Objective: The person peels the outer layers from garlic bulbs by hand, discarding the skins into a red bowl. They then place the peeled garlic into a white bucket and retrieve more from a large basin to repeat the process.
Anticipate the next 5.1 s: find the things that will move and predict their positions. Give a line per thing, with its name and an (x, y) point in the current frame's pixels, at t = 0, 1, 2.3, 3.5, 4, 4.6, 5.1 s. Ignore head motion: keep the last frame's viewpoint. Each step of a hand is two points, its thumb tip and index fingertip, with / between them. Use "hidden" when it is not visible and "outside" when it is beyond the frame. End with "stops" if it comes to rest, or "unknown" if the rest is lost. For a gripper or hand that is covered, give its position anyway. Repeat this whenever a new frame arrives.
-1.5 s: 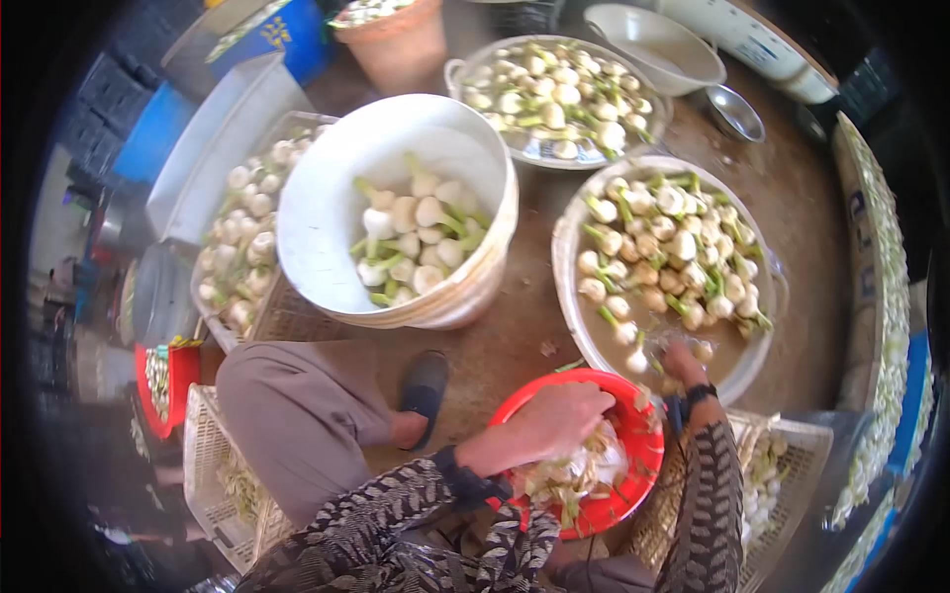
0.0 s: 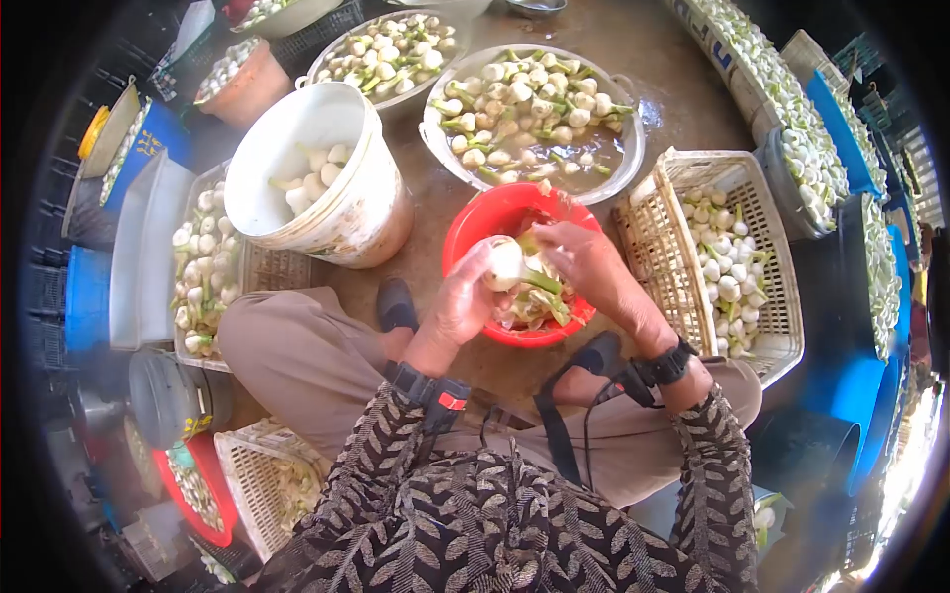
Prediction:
garlic bulb with green stem: hidden hidden hidden hidden hidden (531, 160) (523, 225)
left hand: (481, 245)/(507, 237) (521, 256)/(521, 241) (360, 230)/(356, 232) (367, 172)/(356, 163) (480, 182)/(482, 174) (527, 149)/(527, 143) (534, 224)/(518, 202)
right hand: (553, 244)/(542, 235) (547, 245)/(544, 257) (317, 153)/(322, 155) (584, 141)/(578, 139) (526, 165)/(529, 162) (541, 144)/(536, 154) (552, 219)/(561, 227)

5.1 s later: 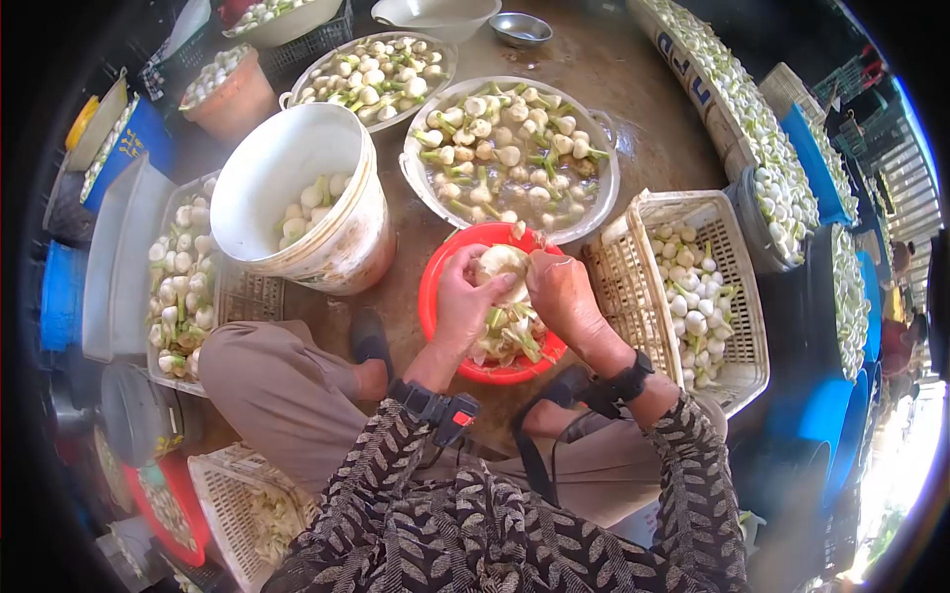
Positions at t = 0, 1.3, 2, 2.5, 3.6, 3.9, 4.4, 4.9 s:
garlic bulb with green stem: (502, 271) (466, 296) (502, 305) (504, 305) (482, 292) (485, 297) (492, 305) (431, 241)
left hand: (513, 272)/(497, 248) (440, 284)/(463, 259) (499, 323)/(510, 273) (501, 307)/(502, 270) (477, 306)/(470, 254) (474, 304)/(467, 255) (477, 308)/(487, 262) (421, 247)/(403, 206)
right hand: (530, 267)/(538, 274) (522, 275)/(513, 259) (528, 296)/(523, 298) (530, 281)/(530, 287) (508, 310)/(510, 300) (503, 323)/(511, 305) (535, 283)/(549, 279) (539, 266)/(542, 270)

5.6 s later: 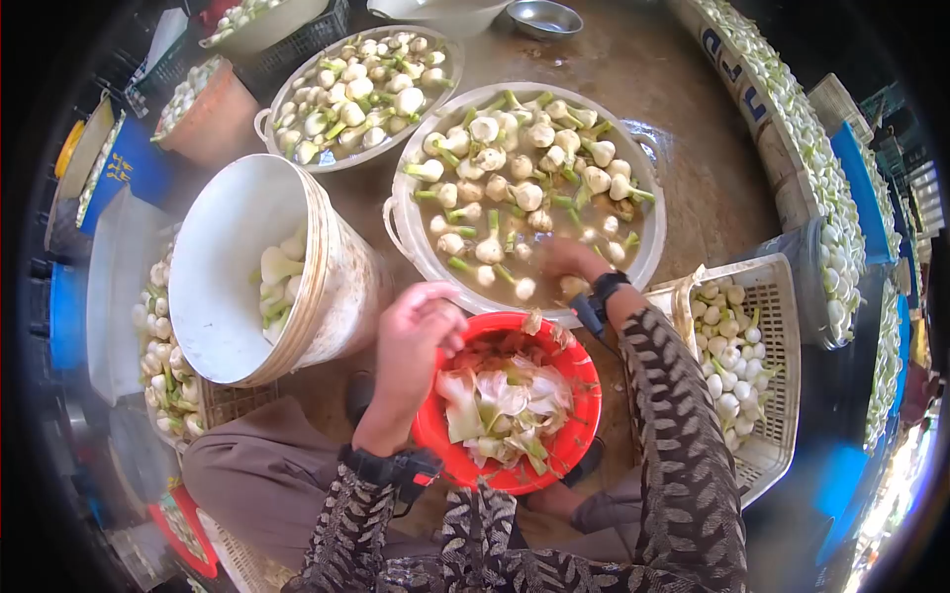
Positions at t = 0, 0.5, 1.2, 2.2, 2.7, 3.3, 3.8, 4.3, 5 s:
garlic bulb with green stem: hidden (515, 365) (518, 478) (485, 494) (501, 496) (497, 491) (509, 470) (494, 453) (356, 335)
left hand: (441, 299)/(447, 285) (515, 363)/(511, 328) (535, 485)/(519, 447) (472, 477)/(507, 466) (502, 499)/(518, 474) (486, 521)/(522, 445) (503, 486)/(519, 455) (501, 478)/(497, 431) (339, 334)/(353, 315)
right hand: (546, 258)/(543, 247) (549, 358)/(544, 351) (558, 483)/(557, 468) (520, 500)/(512, 493) (536, 482)/(537, 480) (516, 491)/(519, 481) (559, 447)/(559, 443) (502, 476)/(506, 478) (453, 398)/(453, 379)

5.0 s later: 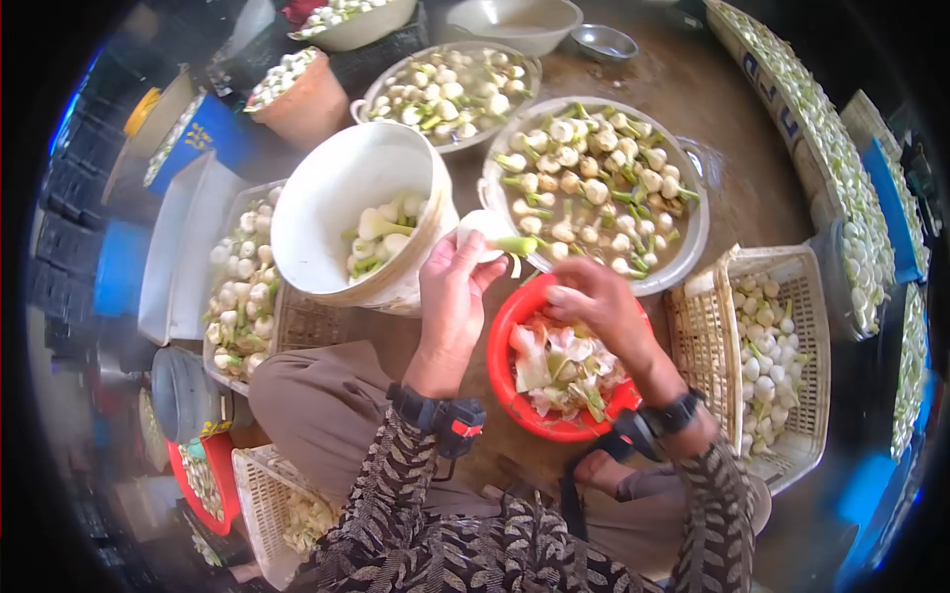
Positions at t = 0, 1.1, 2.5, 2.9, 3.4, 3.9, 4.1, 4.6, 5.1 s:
garlic bulb with green stem: hidden hidden (566, 346) (572, 383) (560, 383) (561, 383) (564, 387) (546, 393) (564, 390)
left hand: (474, 228)/(481, 223) (519, 233)/(523, 225) (569, 354)/(568, 323) (582, 386)/(580, 356) (566, 392)/(562, 351) (568, 390)/(563, 357) (565, 394)/(561, 359) (541, 389)/(558, 366) (549, 415)/(573, 381)
right hand: (553, 285)/(550, 280) (606, 242)/(597, 237) (617, 346)/(609, 332) (607, 391)/(598, 385) (605, 384)/(596, 367) (594, 390)/(590, 388) (599, 385)/(598, 386) (578, 393)/(574, 381) (588, 375)/(588, 366)

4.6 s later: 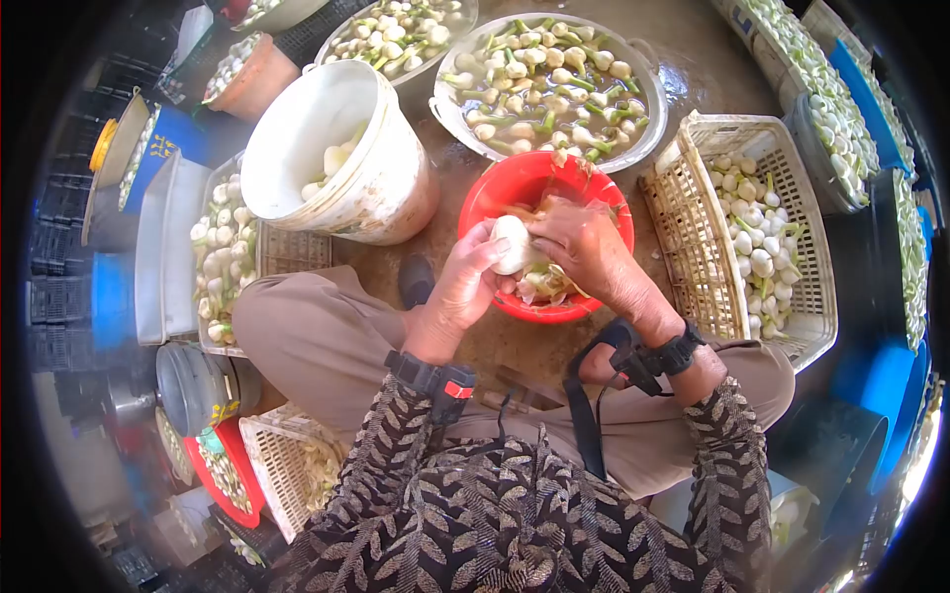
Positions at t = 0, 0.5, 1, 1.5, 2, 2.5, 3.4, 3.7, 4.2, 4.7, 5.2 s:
garlic bulb with green stem: (511, 245) (531, 244) (535, 237) (322, 129) hidden hidden hidden hidden hidden hidden hidden
garlic bulb with long green stem: hidden hidden hidden hidden hidden (559, 156) (554, 245) (552, 250) (515, 214) stops
left hand: (502, 236)/(520, 220) (514, 260)/(538, 230) (534, 237)/(528, 210) (337, 137)/(302, 107) (463, 128)/(465, 110) (517, 110)/(542, 125) (541, 226)/(558, 208) (545, 236)/(554, 217) (503, 212)/(515, 184) (523, 212)/(525, 178) (525, 218)/(525, 175)
right hand: (544, 239)/(537, 228) (556, 230)/(555, 224) (564, 215)/(561, 220) (554, 206)/(551, 183) (553, 124)/(552, 126) (580, 138)/(573, 129) (578, 255)/(588, 263) (578, 237)/(567, 248) (580, 216)/(581, 204) (576, 189)/(578, 213) (571, 199)/(570, 221)

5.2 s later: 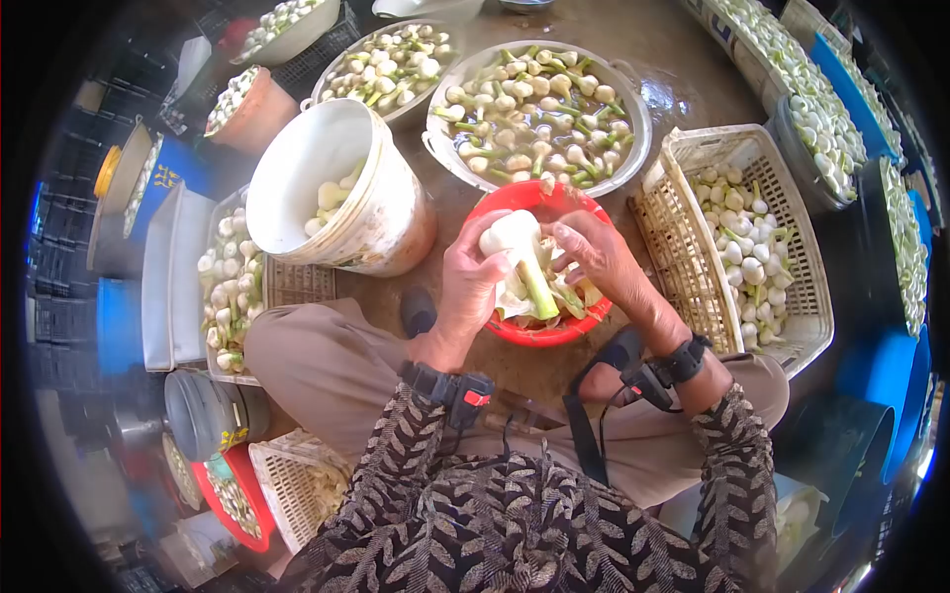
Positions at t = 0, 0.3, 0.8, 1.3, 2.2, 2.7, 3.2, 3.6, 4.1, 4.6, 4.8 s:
garlic bulb with long green stem: (512, 240) (503, 238) (524, 251) (531, 256) (481, 212) (597, 216) (367, 130) (336, 202) stops
garlic bulb with green stem: hidden hidden hidden hidden hidden hidden hidden hidden (525, 150) (538, 211) (540, 239)
left hand: (510, 250)/(510, 209) (499, 243)/(507, 212) (535, 271)/(524, 213) (547, 282)/(535, 222) (450, 215)/(487, 200) (520, 233)/(526, 231) (534, 255)/(534, 233) (506, 205)/(507, 194) (516, 152)/(512, 146) (540, 209)/(535, 192) (538, 232)/(538, 213)
right hand: (554, 228)/(555, 249) (555, 247)/(566, 256) (554, 238)/(558, 244) (569, 245)/(570, 253) (555, 264)/(556, 225) (617, 167)/(570, 185) (385, 53)/(382, 70) (515, 163)/(508, 162) (530, 130)/(522, 137) (567, 199)/(562, 201) (573, 224)/(574, 227)

